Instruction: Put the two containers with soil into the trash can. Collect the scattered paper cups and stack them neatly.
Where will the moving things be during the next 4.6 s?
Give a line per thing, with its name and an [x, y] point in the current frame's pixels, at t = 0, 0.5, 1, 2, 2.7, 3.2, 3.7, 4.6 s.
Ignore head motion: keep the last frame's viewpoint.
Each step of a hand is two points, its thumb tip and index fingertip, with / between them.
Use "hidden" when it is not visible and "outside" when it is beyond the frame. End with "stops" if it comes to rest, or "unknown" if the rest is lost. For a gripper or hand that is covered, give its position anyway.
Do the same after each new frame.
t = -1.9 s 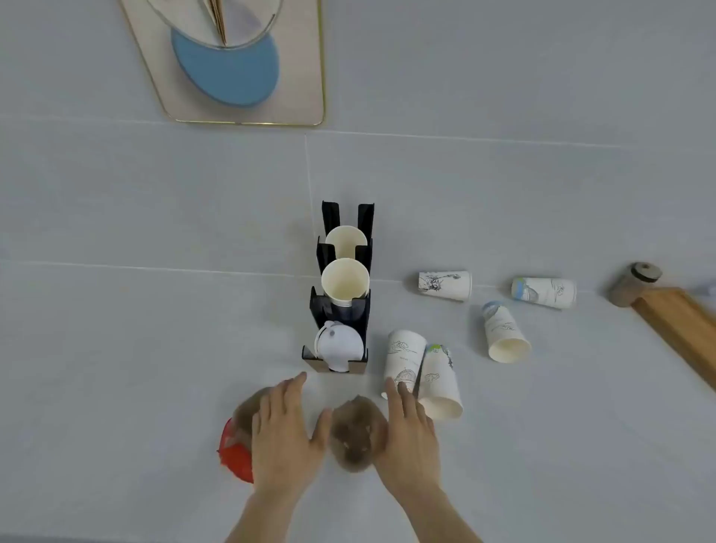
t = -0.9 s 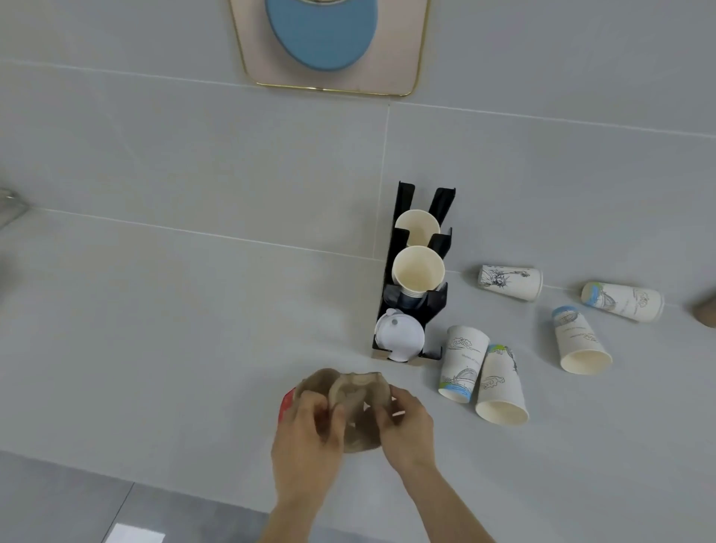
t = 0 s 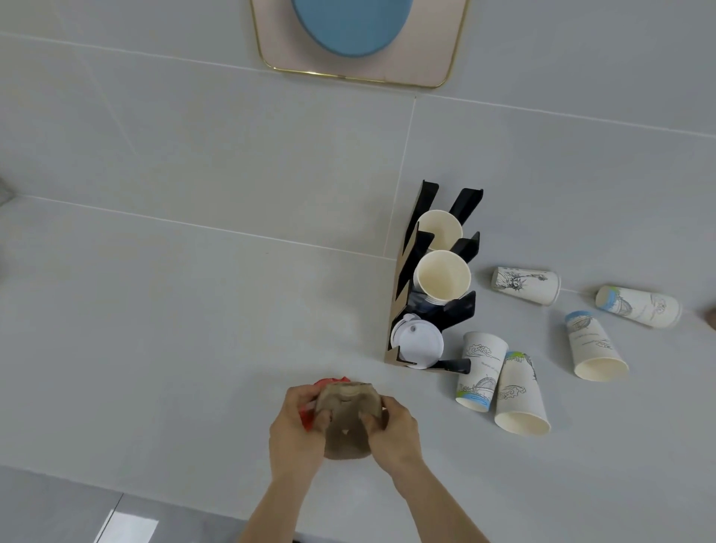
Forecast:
brown pulp container: [348, 420] [395, 424] [424, 431] [327, 531] outside hidden hidden hidden
red plastic wrapper: [314, 401] [347, 403] [389, 401] [300, 489] outside outside hidden hidden
left hand: [324, 414]/[322, 393] [353, 422]/[322, 372] [359, 403]/[365, 410] [285, 502]/[264, 473] outside outside outside [339, 455]/[324, 406]
right hand: [366, 415]/[368, 403] [419, 425]/[418, 419] [442, 436]/[446, 432] [331, 467]/[328, 462] outside outside outside [379, 468]/[388, 426]

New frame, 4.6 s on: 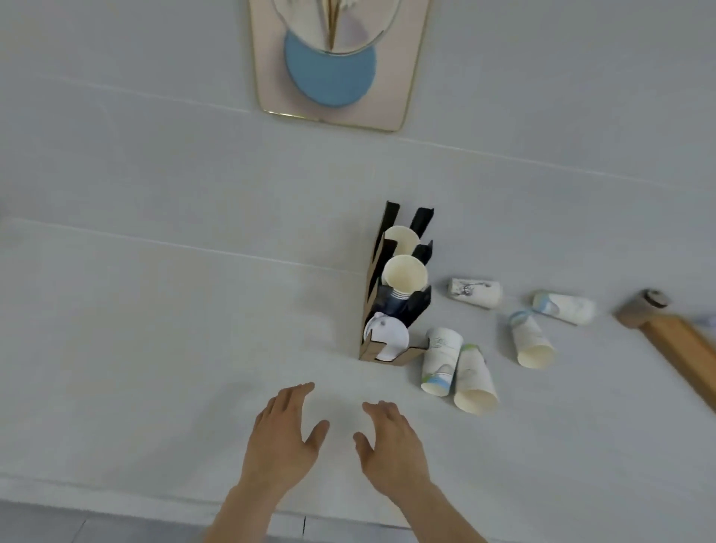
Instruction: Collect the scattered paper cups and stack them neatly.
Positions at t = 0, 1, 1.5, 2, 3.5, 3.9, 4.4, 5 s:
white paper cup with blue-green print: [441, 362] [446, 351] [458, 370] [479, 368] [472, 367] [480, 369] [478, 362] [478, 355]
white paper cup with blue-green print: [474, 380] [488, 376] [504, 325] [478, 349] hidden hidden hidden hidden
white paper cup with blue-green print: [531, 340] [531, 340] [531, 340] [531, 340] [484, 337] [470, 356] [472, 350] [472, 344]
left hand: [325, 419]/[311, 381] [457, 371]/[433, 330] [464, 394]/[448, 358] [510, 372]/[475, 326] [496, 374]/[466, 330] [513, 374]/[475, 323] [504, 366]/[471, 320] [501, 358]/[470, 312]
right hand: [359, 430]/[366, 399] [516, 380]/[510, 369] [538, 318]/[535, 307] [501, 336]/[488, 323] [520, 321]/[506, 294] [495, 340]/[480, 320] [505, 319]/[499, 316] [502, 303]/[496, 303]

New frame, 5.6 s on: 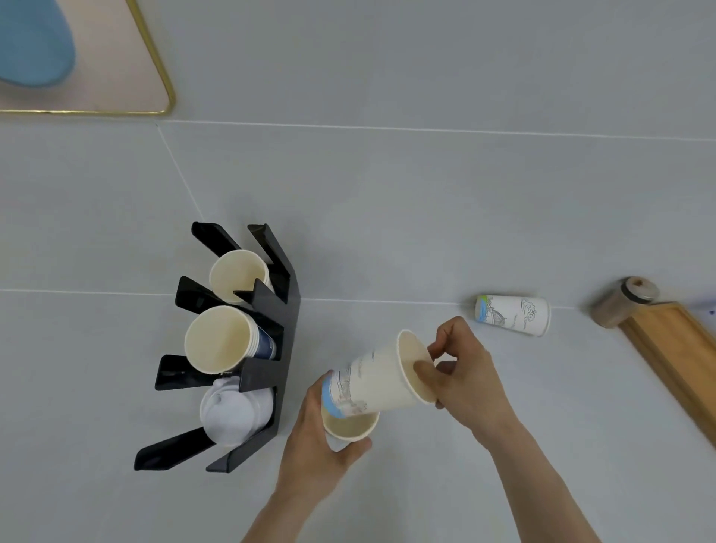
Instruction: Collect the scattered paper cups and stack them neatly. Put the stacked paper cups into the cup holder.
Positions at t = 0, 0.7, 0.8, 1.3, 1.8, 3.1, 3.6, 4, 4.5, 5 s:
white paper cup with blue-green print: [345, 438] [342, 441] [341, 442] [350, 426] [352, 419] [340, 462] hidden hidden hidden hidden
white paper cup with black drawing: [378, 378] [352, 408] [351, 408] [358, 393] [360, 386] hidden hidden hidden hidden hidden
white paper cup with blue-green print: [514, 313] [514, 313] [514, 313] [514, 313] [518, 307] [353, 426] [351, 425] [355, 386] [230, 197] [193, 229]
left hand: [372, 446]/[335, 378] [378, 447]/[342, 374] [380, 448]/[339, 375] [387, 437]/[347, 370] [387, 430]/[346, 364] [377, 478]/[335, 392] [367, 473]/[337, 403] [371, 437]/[332, 374] [220, 234]/[189, 173] [161, 246]/[158, 218]
right hand: [425, 367]/[440, 354] [375, 393]/[366, 379] [373, 394]/[366, 380] [504, 339]/[517, 335] [528, 311]/[539, 313] [373, 415]/[369, 405] [366, 422]/[369, 394] [367, 399]/[377, 347] [223, 206]/[265, 163] [196, 242]/[224, 215]

